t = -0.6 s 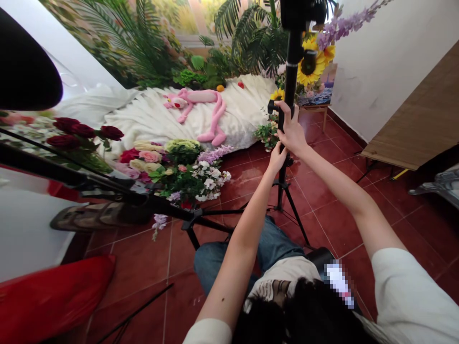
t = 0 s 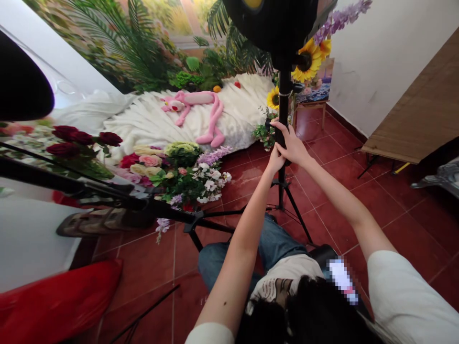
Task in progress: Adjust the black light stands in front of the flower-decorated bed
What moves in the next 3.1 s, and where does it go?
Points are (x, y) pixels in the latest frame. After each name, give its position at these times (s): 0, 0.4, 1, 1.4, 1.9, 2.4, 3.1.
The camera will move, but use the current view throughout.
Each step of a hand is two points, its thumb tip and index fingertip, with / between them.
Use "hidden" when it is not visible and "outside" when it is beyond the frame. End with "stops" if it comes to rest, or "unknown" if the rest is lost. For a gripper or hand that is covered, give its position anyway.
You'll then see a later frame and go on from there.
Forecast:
right hand: (277, 144)/(274, 124) (292, 169)/(285, 163) (290, 164)/(285, 161) (287, 163)/(287, 159) (288, 155)/(294, 155) (291, 158)/(298, 158) (281, 156)/(291, 158)

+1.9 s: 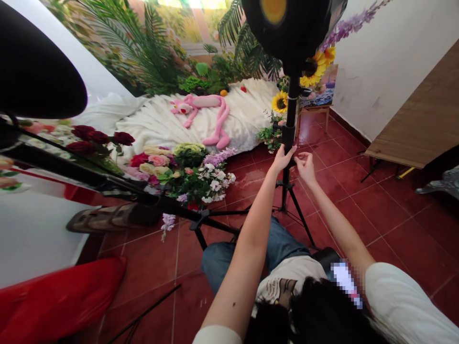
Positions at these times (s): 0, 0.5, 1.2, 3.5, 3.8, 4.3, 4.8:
black light stand with lamp head: (123, 190) (123, 190) (123, 190) (77, 173) (89, 171) (89, 172) (74, 170)
black light stand with lamp head: (289, 132) (288, 132) (291, 131) (273, 151) stops
left hand: (296, 146)/(293, 148) (296, 146)/(294, 148) (295, 147)/(293, 147) (147, 195)/(148, 192) (148, 196)/(148, 191) (149, 197)/(152, 190) (152, 197)/(144, 192)

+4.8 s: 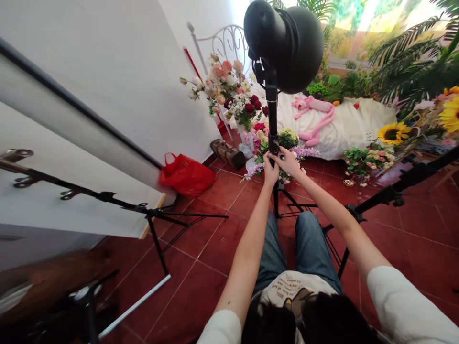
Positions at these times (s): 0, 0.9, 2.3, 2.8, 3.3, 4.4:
black light stand with lamp head: (273, 124) (272, 89) (271, 88) (272, 89) (271, 87) (279, 114)
left hand: (277, 157)/(272, 151) (274, 156)/(275, 154) (274, 157)/(276, 152) (275, 157)/(276, 153) (275, 155)/(275, 153) (387, 182)/(388, 179)
right hand: (269, 155)/(270, 152) (277, 139)/(277, 133) (283, 152)/(279, 153) (281, 148)/(284, 152) unknown

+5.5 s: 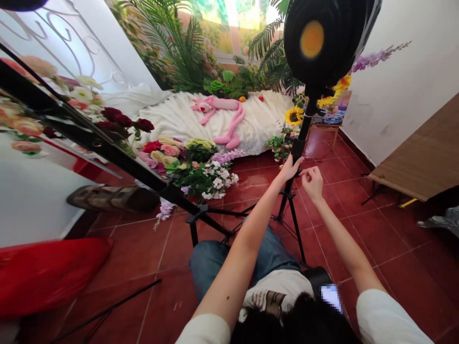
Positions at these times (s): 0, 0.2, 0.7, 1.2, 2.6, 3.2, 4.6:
black light stand with lamp head: (299, 143) (299, 143) (302, 135) (306, 119) (304, 122) (305, 122) (304, 131)
left hand: (302, 158)/(300, 153) (303, 158)/(301, 152) (300, 157)/(299, 156) (299, 156)/(299, 160) (299, 156)/(299, 161) (299, 156)/(299, 161) (291, 164)/(293, 163)
right hand: (304, 174)/(300, 175) (296, 159)/(304, 147) (292, 140)/(298, 134) (298, 124)/(303, 117) (299, 171)/(302, 179) (300, 166)/(300, 180) (293, 169)/(297, 180)

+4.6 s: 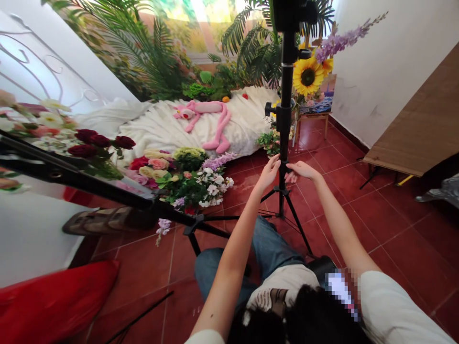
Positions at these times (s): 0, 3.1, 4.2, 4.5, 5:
black light stand with lamp head: (54, 171) (22, 133) (73, 161) (90, 168) (96, 170)
left hand: (278, 160)/(281, 159) (107, 190)/(147, 191) (162, 194)/(152, 196) (160, 194)/(152, 197) (164, 194)/(150, 200)
right hand: (281, 165)/(287, 176) (163, 188)/(175, 198) (101, 208)/(95, 179) (120, 209)/(114, 180) (163, 202)/(144, 193)

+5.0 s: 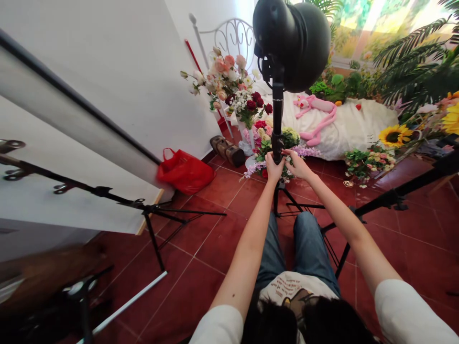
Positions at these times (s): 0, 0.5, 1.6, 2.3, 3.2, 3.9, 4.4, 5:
black light stand with lamp head: (436, 172) (436, 172) (436, 172) (436, 172) (436, 172) (436, 172) (458, 167) outside
left hand: (284, 157)/(276, 156) (284, 158)/(275, 156) (287, 157)/(276, 156) (286, 157)/(277, 155) (285, 158)/(277, 156) (321, 176)/(316, 172) unknown
right hand: (285, 163)/(281, 151) (284, 159)/(279, 153) (281, 149)/(281, 145) (286, 152)/(277, 151) (286, 152)/(289, 153) (374, 207)/(367, 207) (398, 205)/(394, 206) (395, 200)/(397, 212)

